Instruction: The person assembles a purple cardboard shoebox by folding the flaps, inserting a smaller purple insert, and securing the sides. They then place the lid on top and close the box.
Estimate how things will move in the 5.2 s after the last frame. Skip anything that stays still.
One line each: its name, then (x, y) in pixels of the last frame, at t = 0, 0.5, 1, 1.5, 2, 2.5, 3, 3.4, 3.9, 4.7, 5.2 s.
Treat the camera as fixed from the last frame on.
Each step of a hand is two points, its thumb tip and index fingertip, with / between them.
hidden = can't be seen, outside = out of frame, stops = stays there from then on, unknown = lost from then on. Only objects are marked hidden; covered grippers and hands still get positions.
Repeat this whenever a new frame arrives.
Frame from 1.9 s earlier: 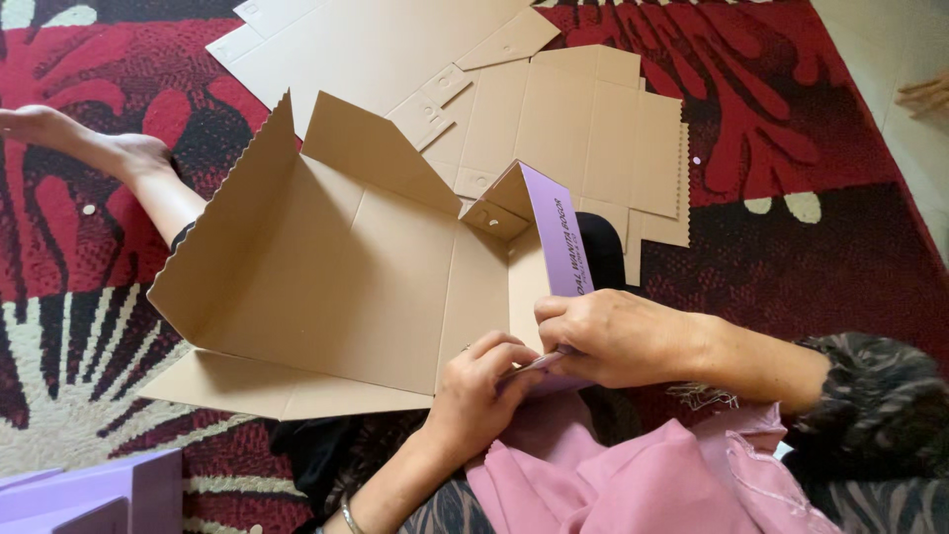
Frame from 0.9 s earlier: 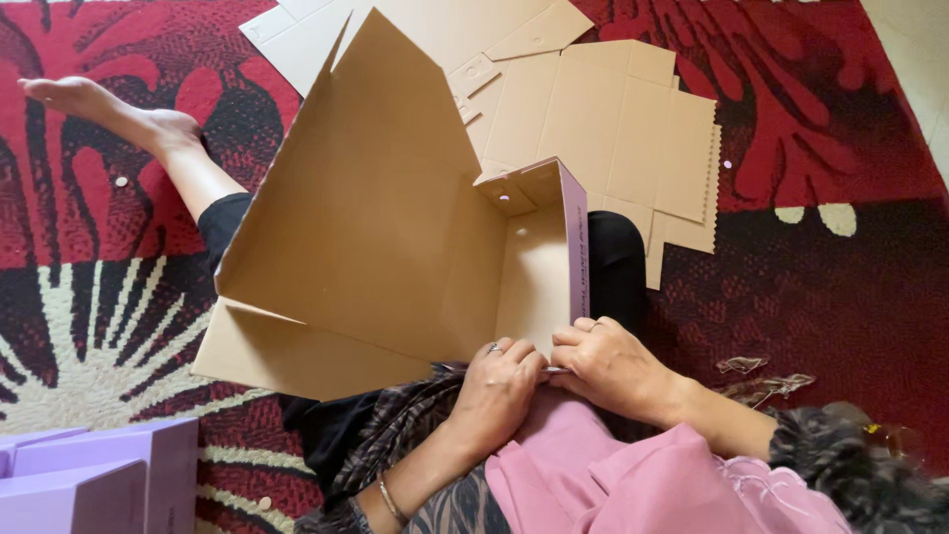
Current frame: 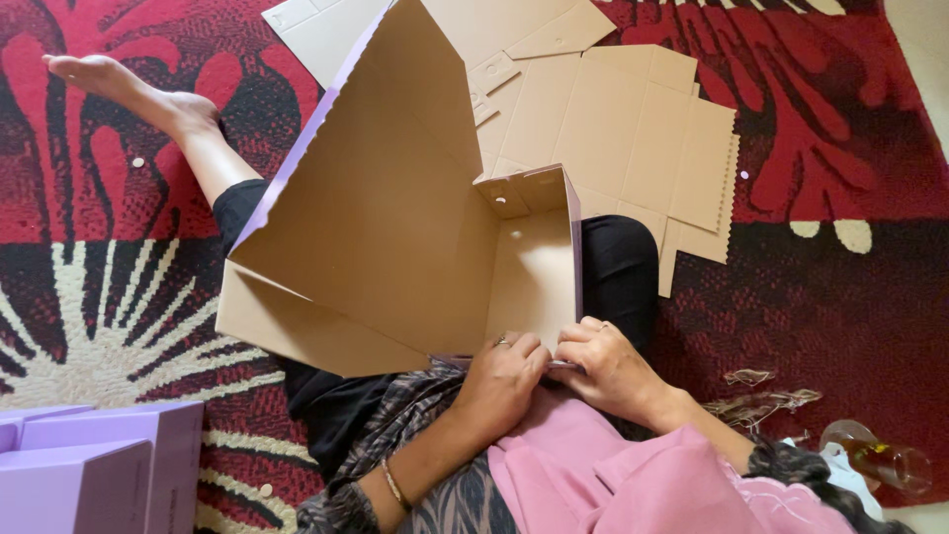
purple cardboard shoebox with hinged lid: (423, 237) (481, 225) (459, 241) (425, 237) (430, 238) (441, 250) (434, 258) (486, 261) (513, 310) (494, 307) (472, 310)
left hand: (542, 367)/(544, 360) (457, 320)/(468, 292) (425, 314)/(432, 290) (455, 309)/(455, 308) (474, 305)/(464, 302) (488, 322)/(486, 328) (517, 337)/(516, 326) (536, 391)/(552, 364) (614, 416)/(607, 414) (586, 410)/(584, 400) (549, 423)/(549, 393)
right hand: (553, 375)/(565, 366) (588, 322)/(595, 314) (594, 327)/(595, 319) (544, 321)/(526, 284) (496, 330)/(501, 310) (505, 349)/(511, 323) (509, 371)/(502, 340) (548, 402)/(546, 380) (588, 470)/(588, 450) (569, 449)/(566, 437) (563, 439)/(560, 434)

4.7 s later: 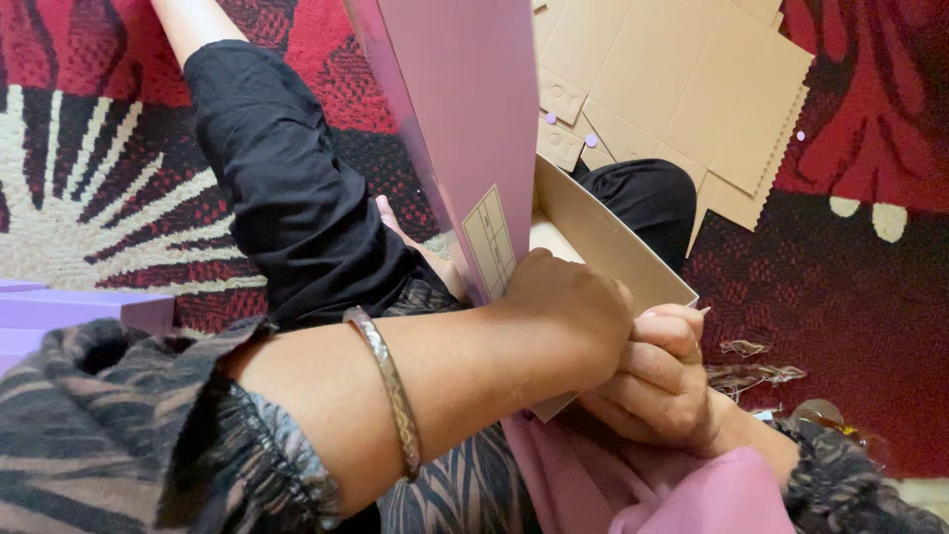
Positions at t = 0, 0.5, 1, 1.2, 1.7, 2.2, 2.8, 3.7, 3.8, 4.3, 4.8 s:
purple cardboard shoebox with hinged lid: (519, 215) (492, 215) (481, 213) (478, 211) (475, 211) (459, 206) (460, 160) (465, 220) (470, 230) (485, 261) (479, 266)
left hand: (601, 344)/(599, 333) (557, 351)/(560, 320) (549, 342)/(554, 301) (551, 338)/(551, 300) (551, 336)/(550, 305) (532, 322)/(535, 308) (516, 306)/(538, 285) (540, 339)/(556, 309) (546, 347)/(565, 319) (560, 376)/(578, 343) (544, 390)/(546, 343)
right hand: (578, 381)/(581, 369) (572, 369)/(573, 364) (561, 375)/(562, 364) (561, 374)/(561, 364) (559, 366)/(563, 360) (560, 362)/(551, 355) (538, 324)/(530, 319) (552, 373)/(537, 367) (560, 383)/(548, 377) (579, 415)/(568, 418) (571, 422)/(562, 425)

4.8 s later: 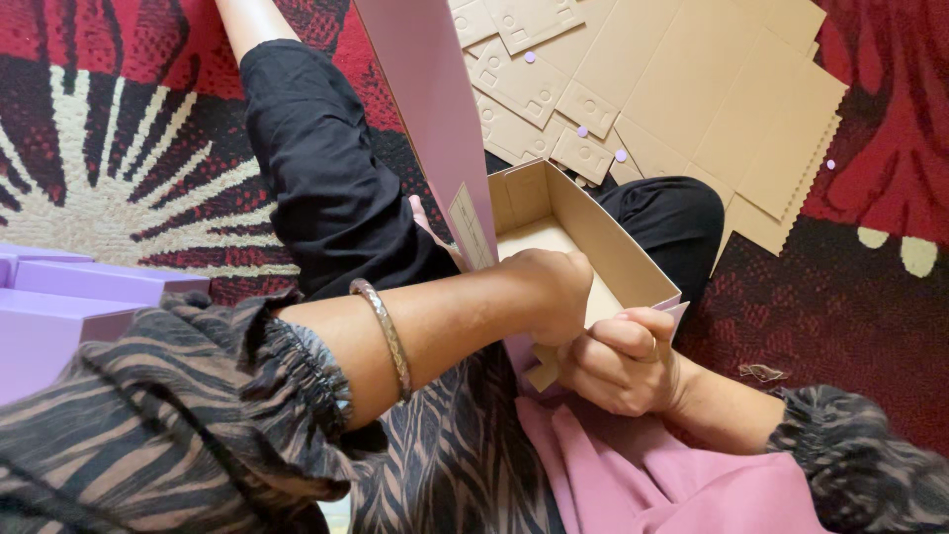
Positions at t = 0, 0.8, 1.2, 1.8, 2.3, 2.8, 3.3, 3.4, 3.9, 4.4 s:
purple cardboard shoebox with hinged lid: (492, 211) (481, 201) (493, 205) (558, 195) (544, 190) (547, 190) (553, 177) (553, 170) (555, 171) (572, 172)
left hand: (546, 335)/(551, 296) (561, 315)/(584, 272) (544, 355)/(576, 245) (567, 332)/(576, 308) (576, 335)/(532, 320) (569, 328)/(546, 313) (568, 309)/(552, 298) (565, 302)/(545, 299) (576, 319)/(551, 303) (579, 320)/(557, 318)
right hand: (570, 358)/(561, 357) (561, 349)/(549, 342) (559, 343)/(554, 322) (573, 355)/(584, 351) (585, 353)/(588, 342) (576, 354)/(590, 343) (595, 346)/(604, 330) (596, 345)/(607, 337) (590, 353)/(603, 341) (589, 355)/(600, 351)

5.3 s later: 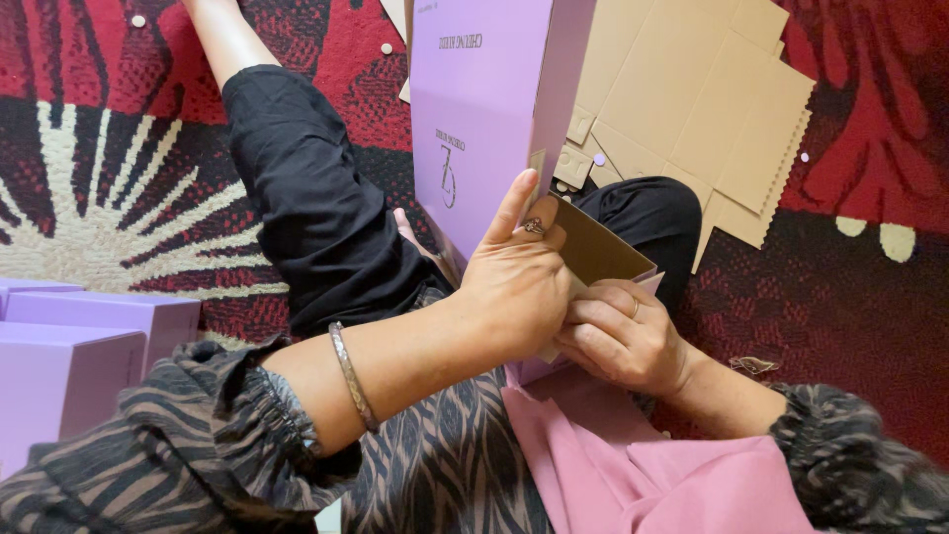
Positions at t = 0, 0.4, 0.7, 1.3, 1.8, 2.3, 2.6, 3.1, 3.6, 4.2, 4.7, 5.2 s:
purple cardboard shoebox with hinged lid: (526, 171) (525, 171) (524, 170) (503, 165) (488, 163) (494, 180) (487, 169) (488, 166) (492, 166) (486, 171) (493, 168) (492, 166)
left hand: (546, 293)/(528, 288) (550, 290)/(543, 290) (539, 301)/(530, 294) (517, 289)/(506, 272) (511, 287)/(500, 264) (512, 303)/(492, 284) (508, 301)/(491, 274) (502, 289)/(490, 279) (504, 294)/(491, 280) (503, 291)/(492, 279) (517, 297)/(505, 277) (518, 287)/(507, 278)
right hand: (555, 331)/(567, 328) (560, 337)/(563, 332) (563, 341)/(563, 334) (546, 331)/(529, 313) (532, 312)/(534, 302) (527, 322)/(534, 318) (536, 319)/(525, 309) (523, 323)/(518, 309) (527, 327)/(523, 313) (532, 336)/(514, 318) (539, 324)/(538, 314) (547, 326)/(540, 313)

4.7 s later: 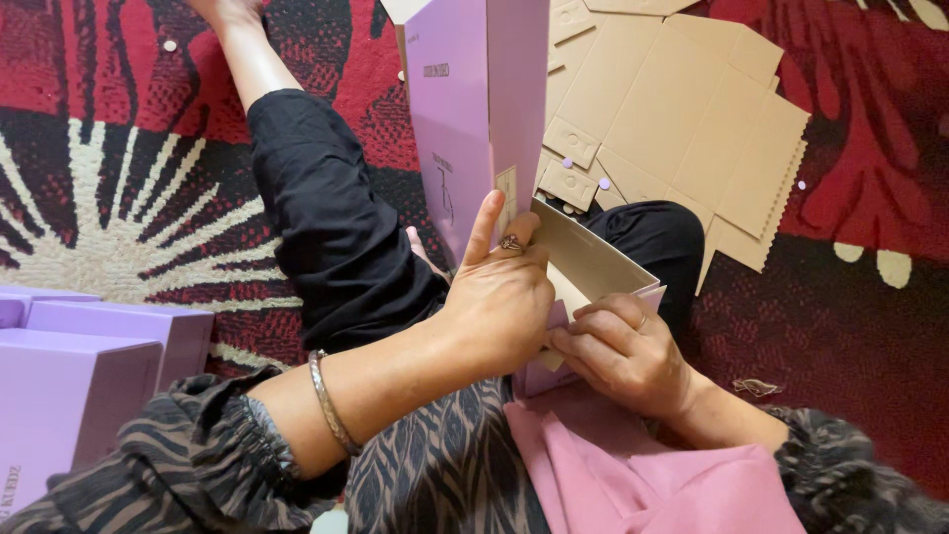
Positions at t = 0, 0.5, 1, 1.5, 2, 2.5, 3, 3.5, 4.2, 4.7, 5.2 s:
purple cardboard shoebox with hinged lid: (516, 193) (516, 190) (522, 186) (524, 187) (515, 183) (511, 176) (521, 156) (527, 204) (522, 227) (547, 224) (554, 224)
left hand: (537, 318)/(524, 298) (538, 309)/(527, 299) (549, 297)/(536, 294) (542, 296)/(534, 297) (540, 298)/(532, 291) (549, 310)/(539, 270) (553, 285)/(536, 230) (538, 358)/(546, 343) (518, 385)/(520, 384) (505, 384)/(515, 376) (502, 372)/(505, 371)
right hand: (560, 345)/(560, 335) (569, 347)/(562, 334) (572, 344)/(573, 336) (571, 348)/(571, 335) (572, 341)/(564, 327) (563, 321)/(564, 302) (550, 277)/(563, 262) (552, 310)/(550, 300) (527, 332)/(535, 339) (526, 331)/(554, 349) (537, 334)/(535, 352)

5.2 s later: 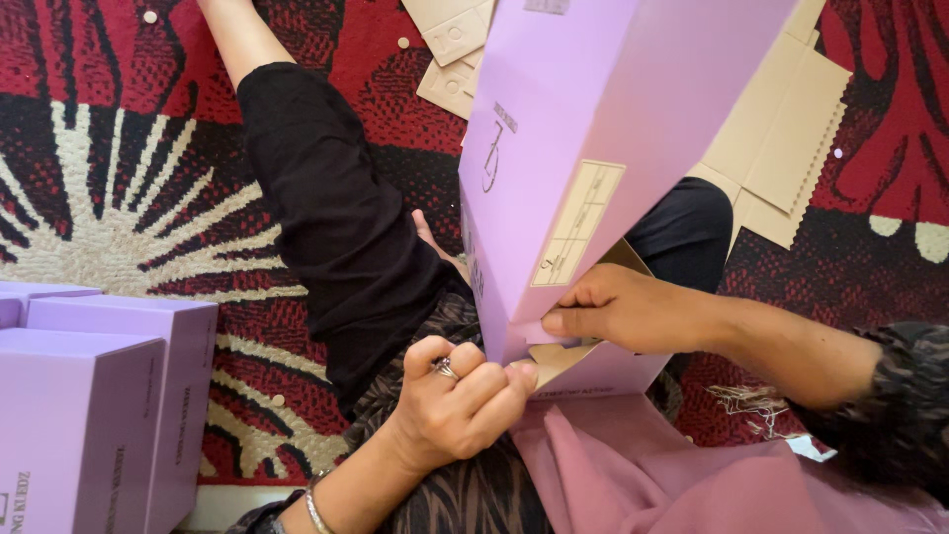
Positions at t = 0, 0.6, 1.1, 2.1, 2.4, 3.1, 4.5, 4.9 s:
purple cardboard shoebox with hinged lid: (571, 208) (575, 207) (580, 216) (550, 166) (547, 131) (548, 169) (537, 192) (535, 203)
left hand: (517, 370)/(519, 369) (524, 370)/(532, 355) (538, 395)/(541, 370) (496, 278)/(487, 242) (517, 267)/(514, 216) (553, 342)/(531, 159) (524, 325)/(556, 243) (532, 327)/(532, 314)
right hand: (552, 324)/(549, 342) (551, 326)/(546, 340) (559, 334)/(565, 348) (573, 294)/(551, 257) (554, 262)/(540, 229) (565, 304)/(562, 286) (574, 320)/(578, 279) (590, 265)/(620, 280)

